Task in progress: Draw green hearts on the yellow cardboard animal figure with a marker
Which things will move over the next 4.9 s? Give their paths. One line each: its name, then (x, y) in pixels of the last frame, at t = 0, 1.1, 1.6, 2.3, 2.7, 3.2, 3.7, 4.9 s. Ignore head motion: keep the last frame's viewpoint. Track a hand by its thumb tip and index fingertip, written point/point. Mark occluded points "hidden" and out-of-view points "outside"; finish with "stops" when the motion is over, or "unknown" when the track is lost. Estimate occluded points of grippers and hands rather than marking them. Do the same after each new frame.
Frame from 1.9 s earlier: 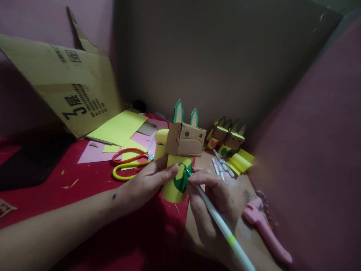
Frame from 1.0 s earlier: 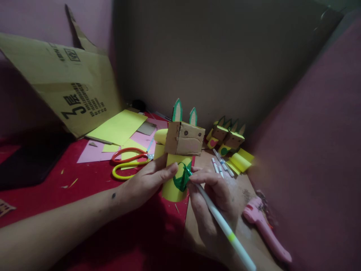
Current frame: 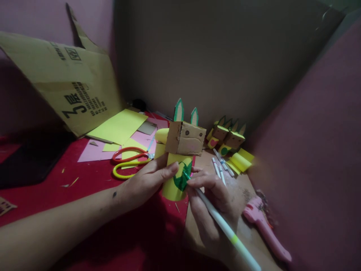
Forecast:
right hand: (192, 190)/(189, 188) (192, 191)/(189, 187) (193, 190)/(191, 188) (192, 192)/(189, 191) (193, 191)/(190, 191) (190, 194)/(185, 196) (193, 194)/(188, 194) (191, 197)/(185, 197)

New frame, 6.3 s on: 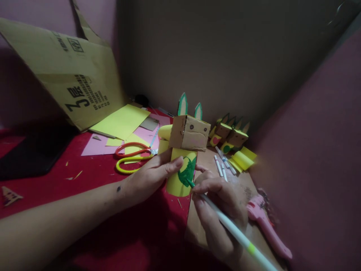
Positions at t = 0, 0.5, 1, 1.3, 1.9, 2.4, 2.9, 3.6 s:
white marker with green tip: (231, 227) (232, 228) (238, 228) (227, 229) (225, 226) stops
left hand: (189, 157)/(196, 161) (188, 157)/(195, 160) (188, 156)/(196, 152) (190, 157)/(198, 159) (191, 157)/(199, 160) (189, 155)/(199, 153) (190, 155)/(199, 156) (190, 157)/(200, 158)
right hand: (197, 197)/(194, 198) (200, 193)/(193, 202) (202, 195)/(198, 199) (195, 196)/(190, 197) (192, 192)/(188, 195) (193, 193)/(189, 193) (192, 190)/(189, 191) (193, 191)/(188, 195)

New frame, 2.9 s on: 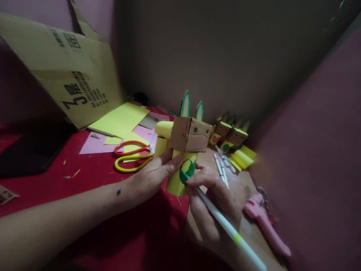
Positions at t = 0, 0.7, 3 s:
right hand: (192, 188)/(188, 190) (192, 189)/(187, 193) (192, 186)/(189, 179)

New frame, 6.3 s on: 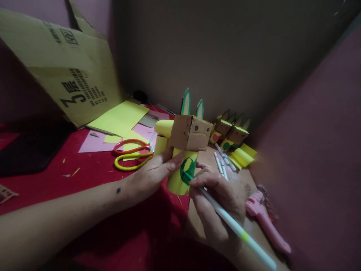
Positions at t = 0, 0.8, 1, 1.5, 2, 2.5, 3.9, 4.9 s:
right hand: (195, 189)/(191, 190) (197, 186)/(194, 188) (197, 184)/(195, 183) (199, 184)/(196, 184) (196, 190)/(192, 191) (198, 183)/(196, 183) (198, 180)/(197, 177) (197, 181)/(196, 177)

